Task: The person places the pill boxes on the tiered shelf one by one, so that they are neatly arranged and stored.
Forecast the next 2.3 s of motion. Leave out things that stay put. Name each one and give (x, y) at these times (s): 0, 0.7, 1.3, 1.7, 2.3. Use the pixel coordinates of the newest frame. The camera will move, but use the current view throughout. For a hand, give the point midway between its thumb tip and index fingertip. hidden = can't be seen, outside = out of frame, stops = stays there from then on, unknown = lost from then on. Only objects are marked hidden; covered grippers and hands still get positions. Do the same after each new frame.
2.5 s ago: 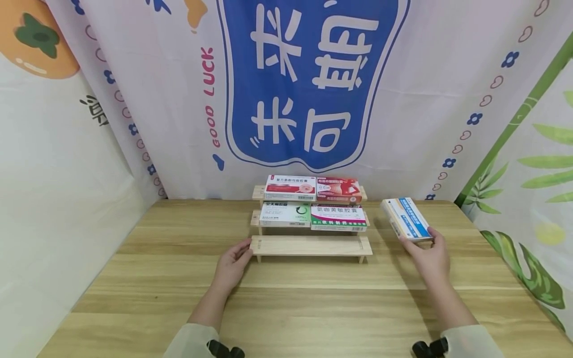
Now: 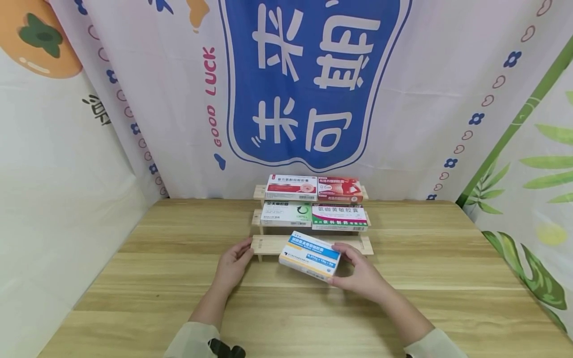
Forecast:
blue and white pill box: (310, 257) (314, 269) (314, 270) (313, 259) (312, 253)
right hand: (321, 263) (324, 256) (325, 258) (325, 256) (326, 251)

